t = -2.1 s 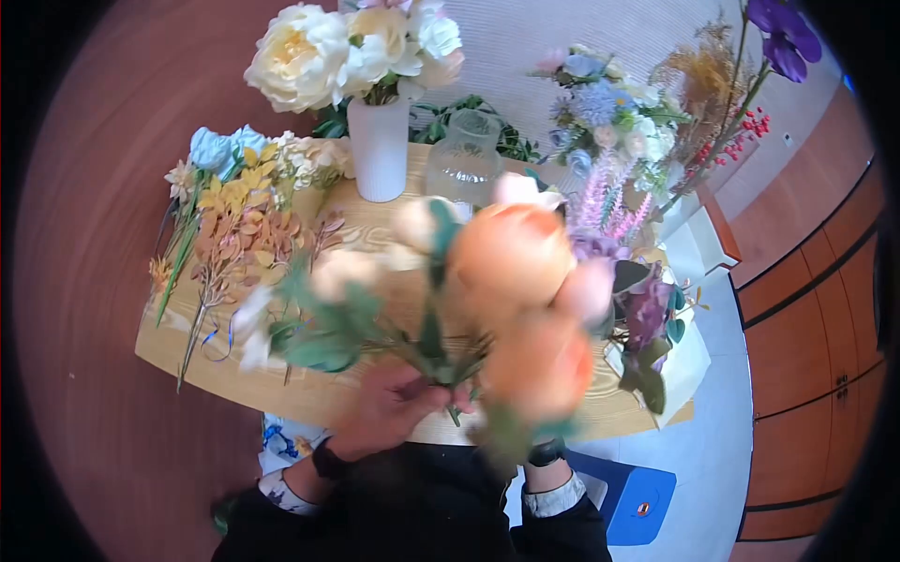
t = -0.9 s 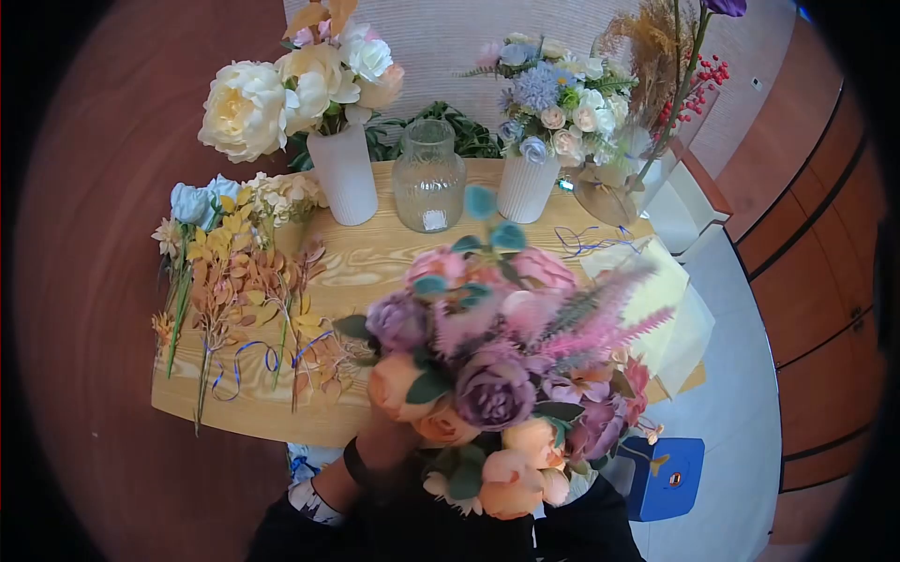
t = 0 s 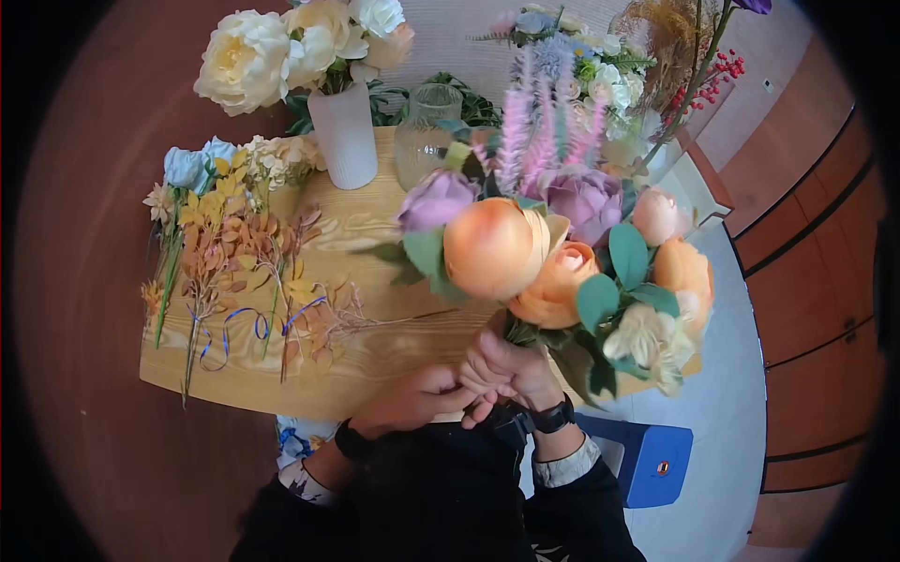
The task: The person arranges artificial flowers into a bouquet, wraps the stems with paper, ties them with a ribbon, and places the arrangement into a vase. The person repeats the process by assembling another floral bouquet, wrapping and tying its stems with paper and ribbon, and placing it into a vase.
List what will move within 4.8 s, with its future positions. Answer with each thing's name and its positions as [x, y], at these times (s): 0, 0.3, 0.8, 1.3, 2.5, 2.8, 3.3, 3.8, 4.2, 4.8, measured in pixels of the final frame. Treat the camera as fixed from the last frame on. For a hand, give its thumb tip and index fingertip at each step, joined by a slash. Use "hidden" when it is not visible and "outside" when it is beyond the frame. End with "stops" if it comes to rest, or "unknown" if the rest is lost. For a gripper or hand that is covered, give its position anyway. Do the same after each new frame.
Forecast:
purple, pink and peach flower bouquet: [548, 253] [561, 255] [576, 272] [567, 293] [595, 284] [586, 276] [572, 264] [572, 258] [580, 260] [547, 245]
orange-red and tan rose bunch: hidden hidden hidden hidden hidden hidden hidden hidden [166, 216] [152, 168]
light blue rose bunch: [191, 173] [191, 173] [191, 173] [191, 173] [191, 173] [193, 174] [170, 131] [238, 177] stops
left hand: [478, 387]/[489, 397] [471, 398]/[480, 408] [472, 385]/[474, 369] [452, 393]/[463, 381] [249, 261]/[251, 254] [174, 264]/[168, 259] [142, 258]/[137, 251] [162, 271]/[166, 262] [159, 258]/[159, 255] [139, 238]/[138, 231]
right hand: [479, 330]/[514, 372] [471, 366]/[518, 374] [476, 315]/[472, 334] [497, 352]/[487, 357] [497, 331]/[508, 355] [496, 329]/[502, 351] [490, 325]/[498, 350] [500, 316]/[503, 343] [506, 324]/[504, 342] [477, 313]/[485, 338]

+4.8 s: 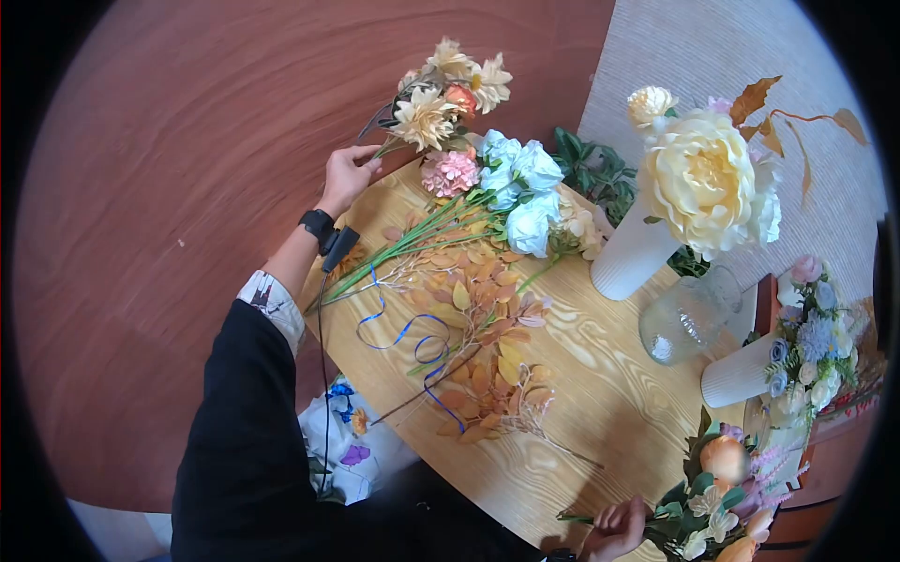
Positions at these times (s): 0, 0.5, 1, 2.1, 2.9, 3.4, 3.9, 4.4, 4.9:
purple, pink and peach flower bouquet: [717, 492] [720, 499] [716, 502] [600, 523] [566, 535] [606, 506] [695, 454] [713, 427] [758, 462]
orange-red and tan rose bunch: [439, 107] [398, 114] [445, 118] [625, 339] [637, 375] [681, 378] [714, 375] [758, 370] [710, 340]
left hand: [377, 157]/[380, 148] [371, 170]/[389, 163] [410, 199]/[425, 198] [469, 464]/[482, 445] [466, 493]/[481, 476] [553, 531]/[566, 514] [641, 525]/[648, 511] [695, 513]/[685, 513] [643, 449]/[634, 461]
right hand: [639, 500]/[627, 519] [642, 504]/[629, 527] [638, 506]/[622, 524] outside [633, 513]/[634, 507] [650, 498]/[655, 492] [609, 520]/[613, 533] [636, 516]/[639, 497] [684, 531]/[650, 529]

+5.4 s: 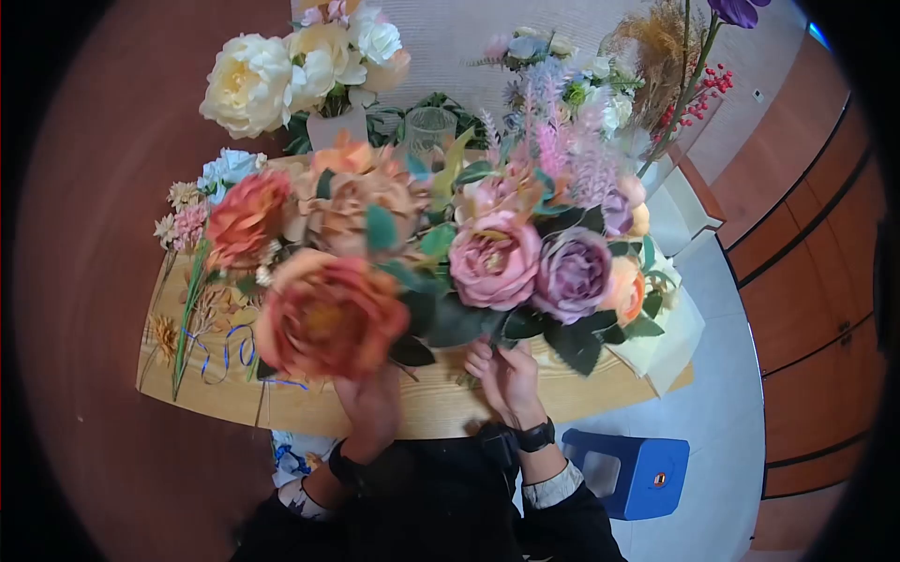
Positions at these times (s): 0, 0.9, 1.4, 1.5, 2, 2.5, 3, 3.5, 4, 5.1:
purple, pink and peach flower bouquet: [548, 253] [564, 285] [556, 261] [561, 263] [544, 275] [492, 281] [535, 274] [489, 237] [560, 262] [486, 319]
orange-red and tan rose bunch: [330, 260] [366, 268] [506, 476] [492, 435] [375, 260] [481, 450] [443, 324] [519, 352] [462, 275] [479, 453]
left hand: [379, 353]/[383, 344] [420, 377]/[430, 370] [466, 476]/[473, 427] [451, 462]/[459, 421] [437, 366]/[437, 363] [426, 452]/[424, 433] [441, 417]/[458, 412] [471, 403]/[477, 375] [447, 374]/[451, 357] [430, 377]/[441, 361]
right hand: [503, 336]/[486, 334] [533, 326]/[498, 309] [523, 337]/[503, 353] [510, 339]/[480, 348] [481, 346]/[464, 369] [543, 447]/[531, 471] [502, 384]/[482, 404] [554, 440]/[531, 449] [464, 348]/[458, 332] unknown

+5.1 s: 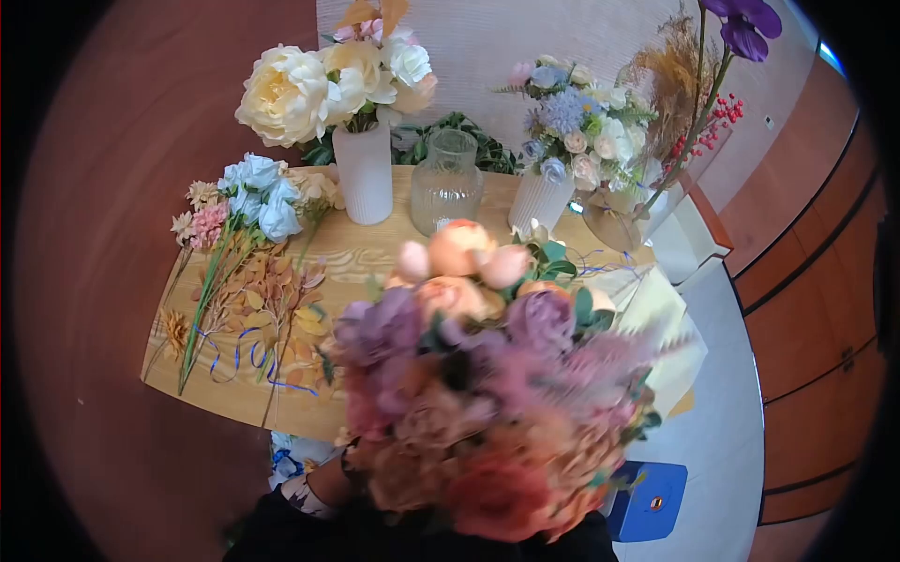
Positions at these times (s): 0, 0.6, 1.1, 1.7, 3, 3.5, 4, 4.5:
purple, pink and peach flower bouquet: [499, 337] [488, 319] [485, 293] [484, 270] [479, 226] [490, 298] [473, 366] [478, 352]
orange-red and tan rose bunch: [485, 464] [449, 429] [404, 306] [448, 345] [375, 186] [390, 300] [365, 402] [380, 391]
left hand: [443, 389]/[454, 375] [442, 358]/[452, 350] [468, 331]/[475, 324] [474, 339]/[480, 337] [514, 328]/[491, 328] [463, 361]/[457, 357] [454, 390]/[451, 383] [443, 409]/[441, 398]

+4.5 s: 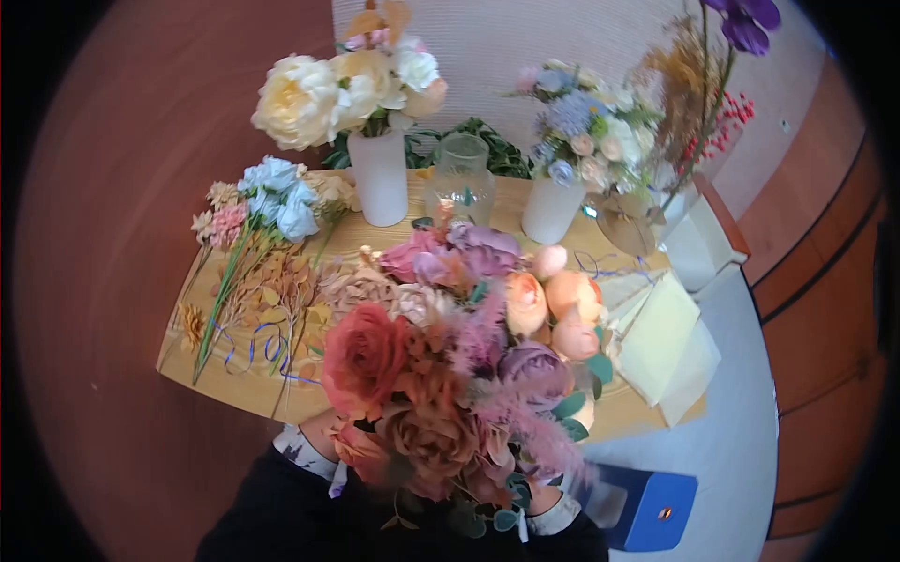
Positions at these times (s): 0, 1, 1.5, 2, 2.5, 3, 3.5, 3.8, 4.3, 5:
purple, pink and peach flower bouquet: [485, 351] [529, 286] [531, 304] [515, 317] [525, 324] [534, 318] [517, 324] [531, 307] [541, 299] [512, 299]
orange-red and tan rose bunch: [387, 386] [489, 341] [472, 360] [465, 381] [468, 387] [461, 353] [450, 349] [452, 288] [466, 275] [451, 268]
left hand: [447, 406]/[446, 394] [405, 405]/[402, 387] [414, 394]/[413, 372] [380, 413]/[376, 389] [376, 423]/[370, 398] [424, 416]/[418, 388] [437, 341]/[433, 317] [472, 385]/[472, 362] [470, 392]/[475, 382] [473, 399]/[466, 412]
right hand: [484, 447]/[495, 422] [506, 400]/[508, 371] [523, 395]/[530, 368] [487, 405]/[492, 380] [477, 412]/[482, 389] [515, 413]/[520, 392] [498, 416]/[503, 398] [483, 409]/[492, 390] [489, 409]/[486, 405] [468, 415]/[461, 414]

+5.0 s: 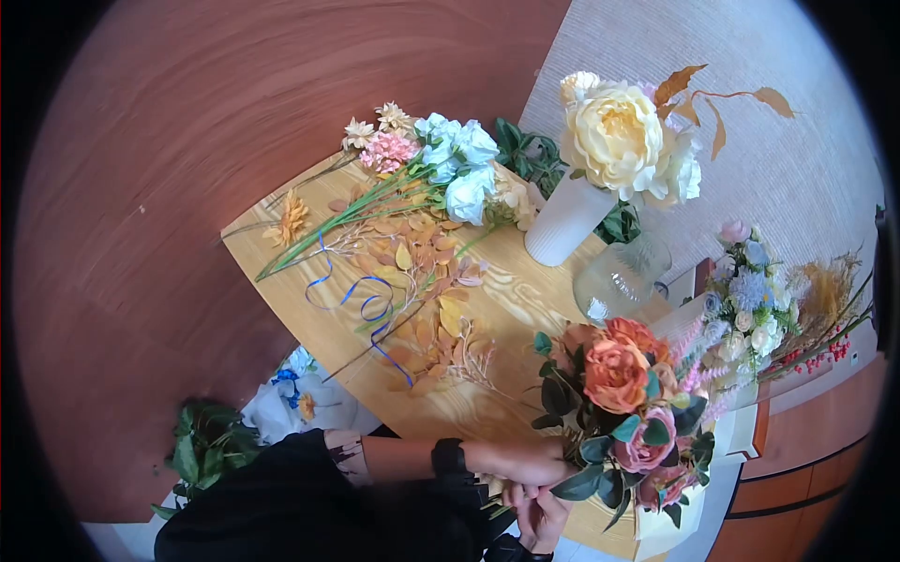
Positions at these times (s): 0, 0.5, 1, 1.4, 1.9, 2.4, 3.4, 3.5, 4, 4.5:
purple, pink and peach flower bouquet: [647, 421] [645, 453] [678, 444] [679, 421] [637, 413] [670, 422] [617, 452] [621, 467] [623, 476] [639, 471]
orange-red and tan rose bunch: [616, 365] [609, 393] [667, 388] [664, 356] [628, 324] [644, 347] [668, 386] [671, 414] [650, 424] [668, 406]
left hand: [573, 484]/[556, 490] [577, 471]/[590, 458] [544, 501]/[537, 493] [533, 482]/[540, 478] [533, 481]/[521, 486] [533, 498]/[507, 508] [531, 482]/[551, 470] [539, 483]/[558, 472] [534, 480]/[549, 470] [529, 491]/[559, 469]
right hand: [546, 489]/[537, 484] [548, 503]/[537, 501] [567, 478]/[571, 473] [564, 461]/[569, 450] [577, 461]/[570, 443] [622, 491]/[597, 465] [544, 517]/[542, 499] [551, 524]/[548, 506] [572, 540]/[568, 526] [590, 544]/[582, 535]

